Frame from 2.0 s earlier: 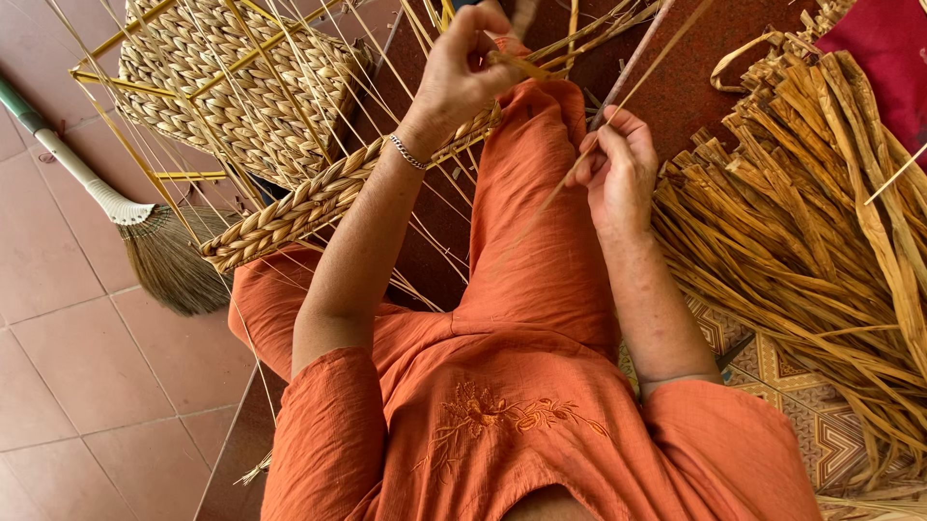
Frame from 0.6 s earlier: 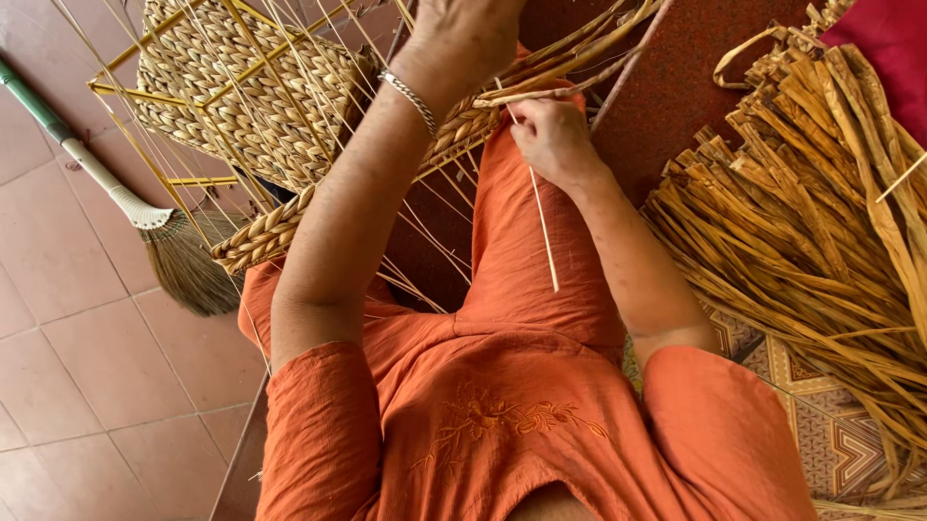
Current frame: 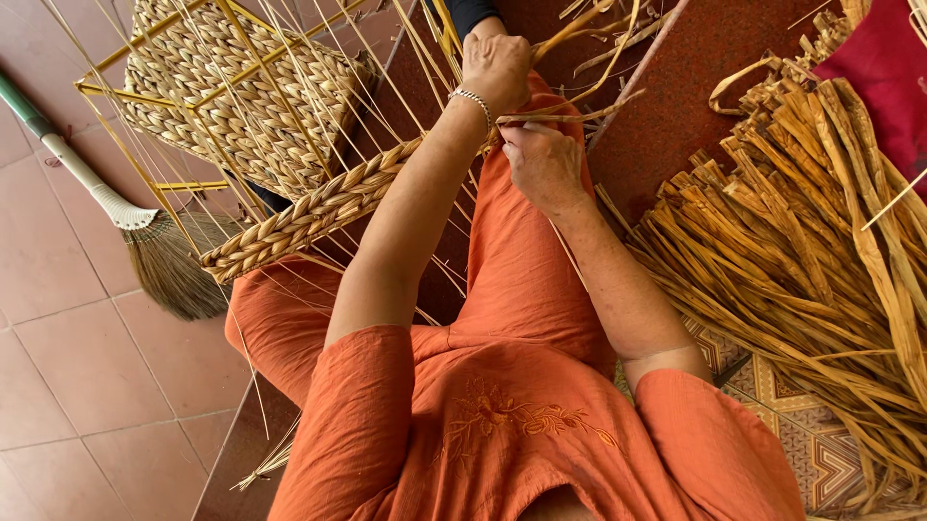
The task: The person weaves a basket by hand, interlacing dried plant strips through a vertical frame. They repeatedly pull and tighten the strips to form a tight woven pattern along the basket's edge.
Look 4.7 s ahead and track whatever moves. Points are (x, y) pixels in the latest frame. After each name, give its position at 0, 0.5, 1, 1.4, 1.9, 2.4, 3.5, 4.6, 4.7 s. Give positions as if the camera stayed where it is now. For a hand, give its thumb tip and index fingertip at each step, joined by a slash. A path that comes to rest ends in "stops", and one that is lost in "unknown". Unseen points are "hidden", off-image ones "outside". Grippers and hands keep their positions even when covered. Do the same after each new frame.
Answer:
partly woven basket on yellow wire frame: (340, 181) (332, 186) (327, 188) (326, 193) (333, 188) (325, 190) (346, 177) (346, 190) (347, 191)
thin pale reed stick: (550, 220) (535, 198) (556, 188) (564, 196) (556, 186) (558, 186) (549, 182) (566, 184) (565, 185)
dried tan plant strip: hidden hidden hidden hidden hidden hidden hidden (281, 205) (273, 274)
left hand: (522, 84)/(516, 74) (427, 91)/(427, 93) (406, 146)/(414, 150) (453, 157)/(470, 139) (467, 80)/(426, 50) (453, 111)/(439, 86) (287, 220)/(284, 208) (27, 263)/(47, 245) (38, 279)/(51, 267)
right hand: (505, 139)/(501, 126) (504, 110)/(513, 106) (509, 79)/(514, 79) (479, 69)/(478, 70) (474, 71)/(465, 77) (472, 74)/(478, 68) (747, 163)/(767, 154) (494, 82)/(493, 68) (487, 84)/(487, 65)

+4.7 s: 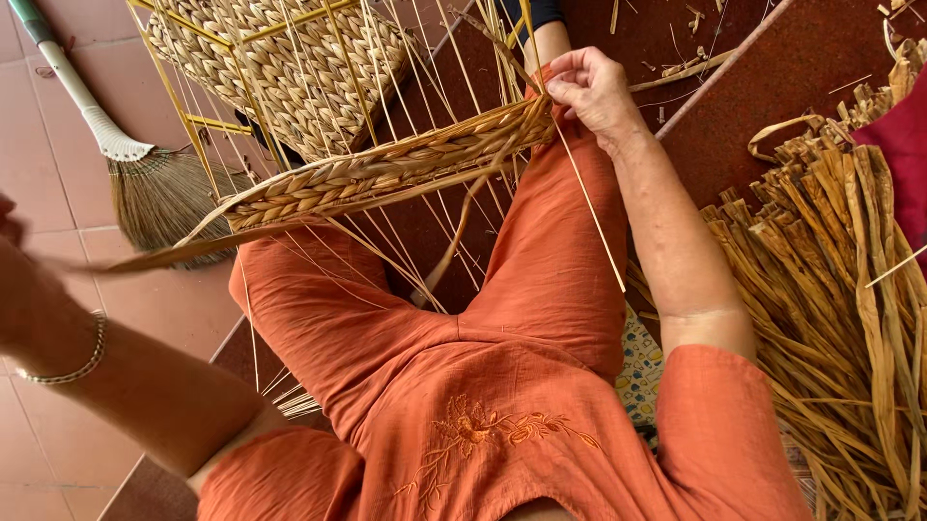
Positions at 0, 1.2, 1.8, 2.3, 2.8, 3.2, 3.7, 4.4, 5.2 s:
partly woven basket on yellow wire frame: (380, 159) (375, 164) (373, 165) stops
thin pale reed stick: (587, 200) (587, 211) (587, 212) (587, 215) (594, 213) stops
dried tan plant strip: (311, 217) (341, 167) (337, 168) (341, 170) (336, 179) stops
left hand: (67, 162)/(82, 153) (524, 112)/(534, 88) (497, 76)/(494, 69) (503, 54)/(498, 60) (503, 116)/(502, 93) (487, 125)/(496, 109) (457, 157)/(454, 153) (433, 149)/(442, 144) (502, 65)/(492, 62)
right hand: (552, 82)/(555, 64) (535, 86)/(535, 76) (531, 104)/(523, 90) (531, 95)/(526, 85) (516, 94)/(516, 101) (516, 99)/(520, 96) (524, 79)/(528, 90) (525, 93)/(511, 86) (519, 97)/(518, 94)

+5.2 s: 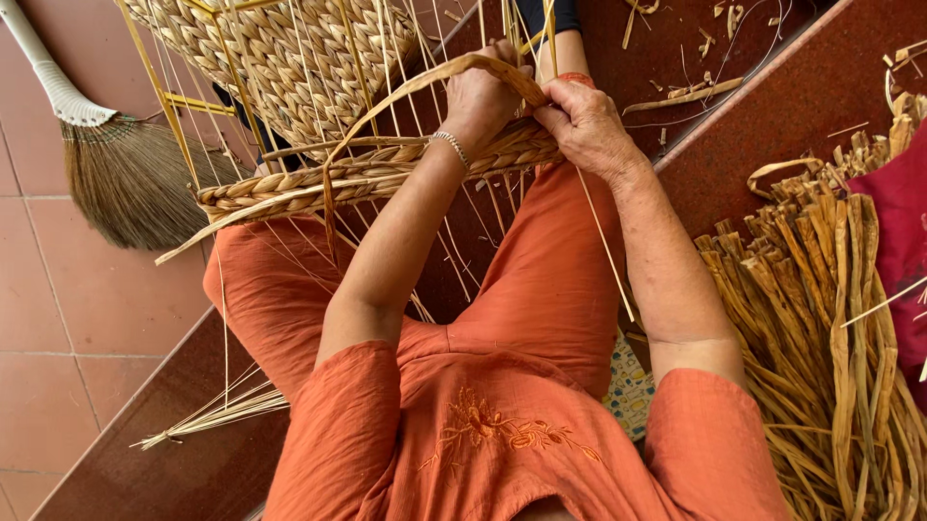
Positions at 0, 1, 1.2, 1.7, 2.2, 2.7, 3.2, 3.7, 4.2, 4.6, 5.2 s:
dried tan plant strip: (340, 184) (341, 217) (346, 215) (352, 226) (330, 227) hidden hidden hidden hidden hidden hidden
left hand: (521, 74)/(511, 70) (439, 149)/(433, 115) (483, 142)/(470, 98) (418, 176)/(395, 189) (469, 172)/(454, 154) (477, 116)/(483, 115) (450, 101)/(469, 109) (418, 113)/(437, 96) (455, 108)/(414, 43) (427, 145)/(442, 141) (434, 188)/(435, 175)
right hand: (537, 110)/(536, 107) (522, 102)/(521, 89) (526, 101)/(530, 96) (538, 87)/(543, 80) (510, 91)/(492, 90) (514, 107)/(511, 102) (506, 110)/(500, 97) (505, 104)/(502, 108) (507, 118)/(496, 121) (504, 89)/(503, 102) (491, 93)/(477, 94)

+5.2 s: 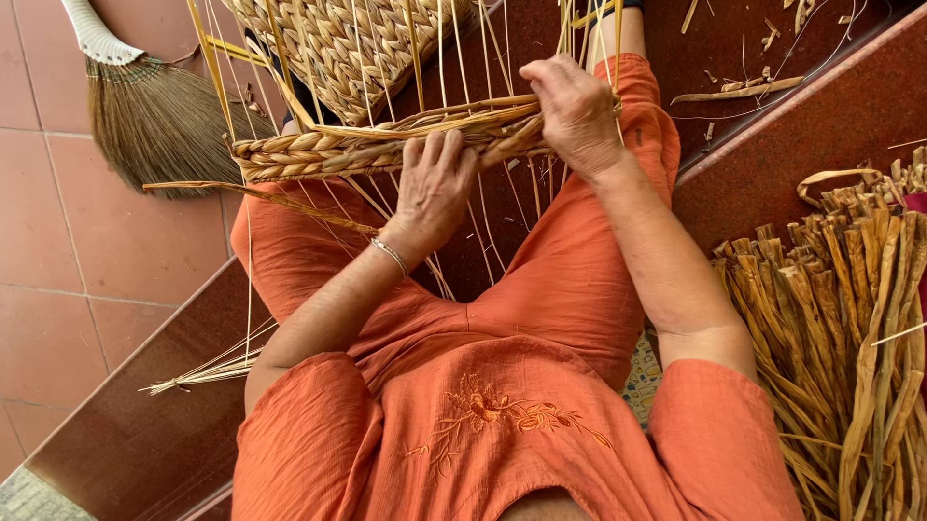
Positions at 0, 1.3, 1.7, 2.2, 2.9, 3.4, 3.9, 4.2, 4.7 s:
left hand: (463, 168)/(466, 155) (495, 100)/(492, 110) (518, 60)/(503, 60) (434, 79)/(474, 89) (471, 113)/(460, 88) (472, 177)/(446, 142) (410, 107)/(381, 101) (468, 111)/(467, 111) (437, 109)/(464, 121)
right hand: (535, 77)/(521, 77) (530, 106)/(530, 99) (540, 104)/(541, 98) (535, 109)/(531, 94) (519, 113)/(523, 119) (523, 87)/(546, 44) (505, 122)/(500, 111) (510, 101)/(509, 105) (504, 97)/(504, 86)

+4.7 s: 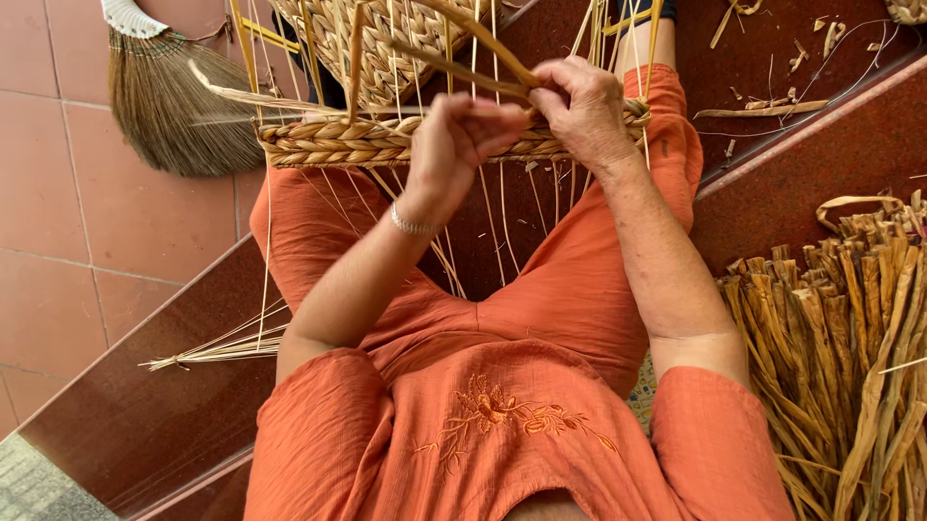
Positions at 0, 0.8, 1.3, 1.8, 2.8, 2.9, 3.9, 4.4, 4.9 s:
partly woven basket on yellow wire frame: (442, 127) (448, 123) (449, 118) (446, 127) (466, 133) (467, 131) (517, 104) (537, 109) (475, 114)
dried tan plant strip: hidden hidden hidden hidden hidden hidden hidden (642, 196) (470, 143)
left hand: (468, 99)/(494, 113) (417, 144)/(413, 127) (422, 110)/(427, 101) (503, 60)/(495, 64) (452, 123)/(429, 119) (445, 125)/(422, 124) (447, 90)/(435, 88) (632, 203)/(648, 187) unknown
right hand: (535, 92)/(535, 81) (528, 77)/(542, 61) (511, 115)/(505, 103) (522, 94)/(517, 95) (524, 83)/(526, 90) (543, 102)/(533, 85) (873, 291)/(880, 289) (672, 219)/(680, 212) (595, 104)/(590, 100)

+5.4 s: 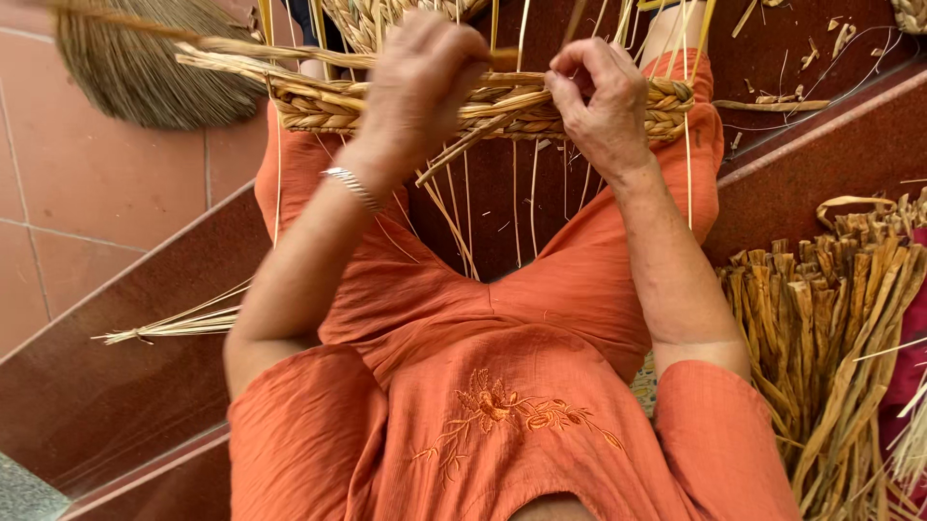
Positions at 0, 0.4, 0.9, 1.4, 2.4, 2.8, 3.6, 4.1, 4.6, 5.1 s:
partly woven basket on yellow wire frame: (478, 101) (473, 84) (479, 94) (471, 95) (473, 102) (482, 95) (479, 103) (469, 106) (478, 105) (484, 80)
dried tan plant strip: (297, 54) (377, 53) (385, 58) (368, 58) hidden hidden hidden hidden hidden hidden
left hand: (470, 58)/(465, 49) (533, 67)/(519, 64) (461, 109)/(460, 105) (479, 63)/(494, 53) (441, 73)/(440, 60) (432, 110)/(433, 78) (316, 3)/(303, 1) (477, 17)/outside (429, 74)/(429, 83) (329, 11)/(341, 31)
right hand: (554, 65)/(558, 68) (557, 67)/(563, 64) (540, 47)/(526, 43) (532, 61)/(532, 64) (519, 57)/(522, 68) (531, 49)/(538, 14) (523, 41)/(526, 35) (501, 69)/(495, 75) (509, 65)/(513, 35) (708, 49)/(716, 34)

